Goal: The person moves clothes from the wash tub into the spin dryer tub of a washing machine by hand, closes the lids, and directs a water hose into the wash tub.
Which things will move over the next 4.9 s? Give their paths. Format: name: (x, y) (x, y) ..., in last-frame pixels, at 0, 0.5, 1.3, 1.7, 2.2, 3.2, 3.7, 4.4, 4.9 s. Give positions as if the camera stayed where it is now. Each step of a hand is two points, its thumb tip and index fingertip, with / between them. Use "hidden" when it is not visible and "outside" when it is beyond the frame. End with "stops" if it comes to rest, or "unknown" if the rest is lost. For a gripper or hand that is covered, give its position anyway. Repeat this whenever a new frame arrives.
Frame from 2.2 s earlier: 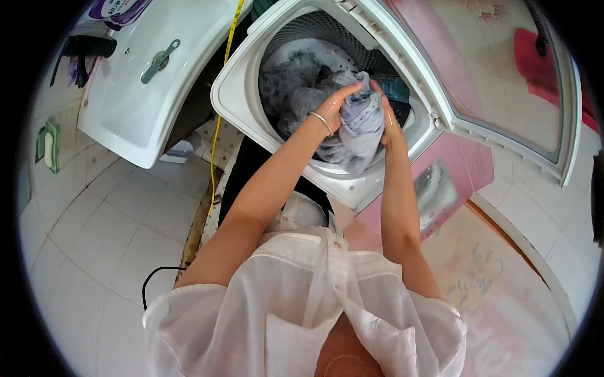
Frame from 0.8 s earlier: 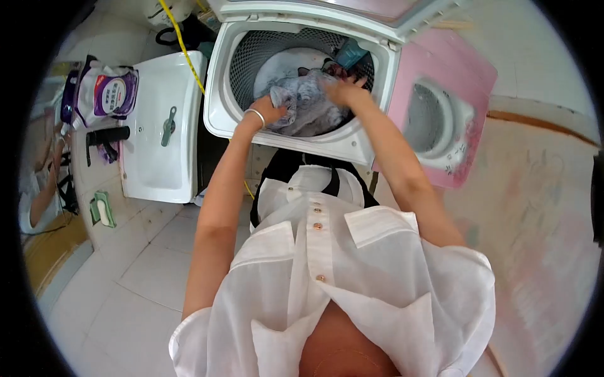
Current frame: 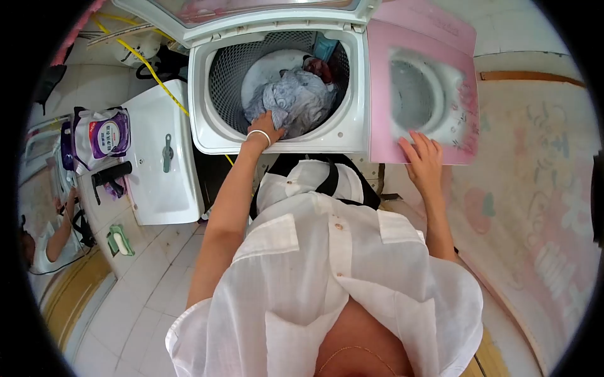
gray-blue patterned cloth: (293, 102) (290, 104) (258, 95) (260, 104) (275, 107) (289, 101) (272, 99) (242, 95) (264, 105)
dark red patterned garment: (318, 68) (318, 68) (311, 66) (291, 73) (354, 53) (399, 97) hidden hidden hidden
pink multicolored garment: hidden hidden hidden hidden hidden (324, 80) (324, 80) (305, 70) (279, 58)
small pink spin tub lid: (422, 92) (461, 18) stops
left hand: (282, 131)/(268, 111) (251, 131)/(253, 114) (237, 128)/(230, 111) (239, 128)/(230, 113) (240, 125)/(232, 115) (243, 123)/(231, 112) (240, 125)/(230, 113) stops

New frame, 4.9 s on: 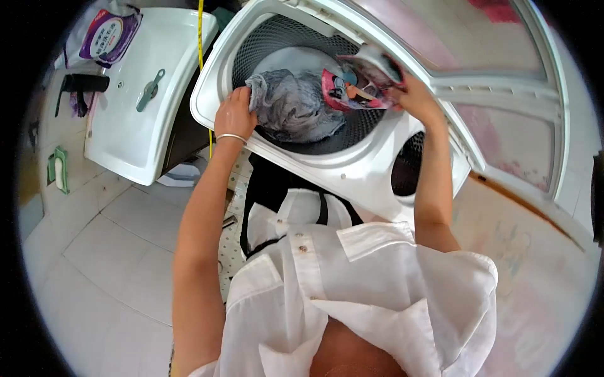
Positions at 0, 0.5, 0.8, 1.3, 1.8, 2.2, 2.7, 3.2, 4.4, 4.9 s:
gray-blue patterned cloth: (293, 106) (300, 114) (295, 115) (293, 45) (298, 97) (309, 97) (445, 129) (381, 162) (291, 53) (450, 165)
pink multicolored garment: (361, 83) (416, 172) (411, 188) stops
left hand: (251, 108)/(248, 89) (255, 110)/(251, 96) (260, 102)/(248, 91) outside unknown
right hand: (391, 89)/(388, 74) (432, 182)/(438, 171) (348, 136)/(354, 111) (322, 68)/(348, 58) (439, 39)/(424, 32) (339, 41)/(340, 25) (572, 175)/(573, 127) (489, 165)/(483, 149) (440, 86)/(437, 68) unknown

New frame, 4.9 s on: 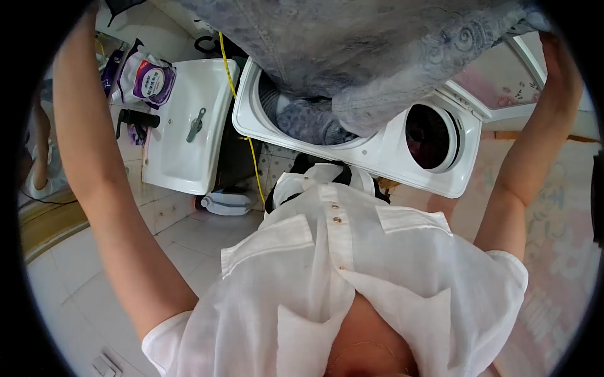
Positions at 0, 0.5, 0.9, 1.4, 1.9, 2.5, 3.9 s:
gray-blue patterned cloth: (354, 52) (347, 99) (344, 119) (378, 112) (351, 112) (382, 109) (368, 108)

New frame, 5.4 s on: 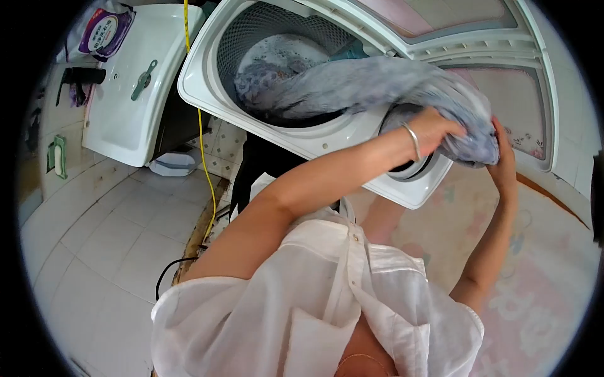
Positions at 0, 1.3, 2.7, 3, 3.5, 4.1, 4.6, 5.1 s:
gray-blue patterned cloth: (396, 90) (324, 114) (382, 108) (417, 134) (398, 124) (378, 108) stops
large pink wash tub lid: (439, 17) (439, 17) (439, 17) (439, 17) (439, 17) (439, 17) outside (264, 17)
left hand: (463, 127)/(468, 114) (291, 79)/(294, 97) (379, 77)/(372, 74) (430, 141)/(428, 113) (321, 62)/(324, 51) (220, 20)/(223, 13) outside outside
right hand: (480, 151)/(488, 120) (316, 117)/(313, 94) (408, 157)/(403, 152) (394, 153)/(394, 143) (375, 136)/(374, 120) (452, 56)/(452, 50) (467, 7)/outside (359, 97)/(325, 17)

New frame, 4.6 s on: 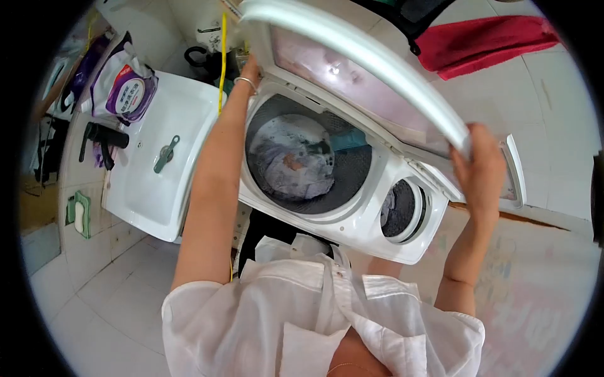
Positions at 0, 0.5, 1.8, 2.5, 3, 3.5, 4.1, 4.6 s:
gray-blue floral cloth: (281, 158) (281, 158) (281, 158) (281, 158) (281, 158) (281, 176) (318, 181) (386, 160)
large pink wash tub lid: (363, 80) (312, 138) (301, 161) (326, 142) (412, 108) (376, 98) stops
long thin wooden strip: hidden (329, 81) (348, 86) (337, 84) hidden hidden hidden hidden
left hand: (254, 44)/(261, 47) (275, 45)/(282, 39) (252, 25)/(275, 37) (283, 45)/(277, 52) (269, 73)/(276, 71) (276, 180)/(278, 172) (295, 195)/(288, 176) (332, 192)/(319, 160)
right hand: (454, 147)/(467, 131) (390, 225)/(373, 175) (377, 119)/(378, 114) (410, 229)/(409, 189) (440, 96)/(447, 78) (285, 173)/(271, 159) (324, 187)/(316, 178) (419, 192)/(422, 173)

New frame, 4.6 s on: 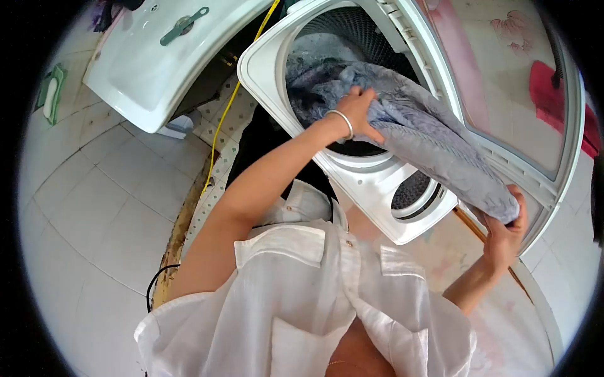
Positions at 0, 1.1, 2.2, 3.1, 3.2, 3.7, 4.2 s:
gray-blue floral cloth: (420, 132) (450, 148) (411, 125) (502, 264) (494, 268) (424, 192) (408, 177)
gray cloth with orange patch: (321, 106) (321, 106) (321, 106) (321, 106) (321, 106) (321, 106) (334, 112)
left hand: (377, 141)/(379, 99) (401, 118)/(380, 95) (463, 185)/(462, 165) (449, 240)/(464, 214) (433, 236)/(448, 208) (351, 107)/(356, 92) (328, 117)/(334, 102)
right hand: (486, 206)/(499, 191) (442, 130)/(452, 123) (404, 137)/(410, 122) (539, 346)/(551, 337) (531, 322)/(539, 312) (413, 203)/(425, 205) (374, 184)/(381, 163)

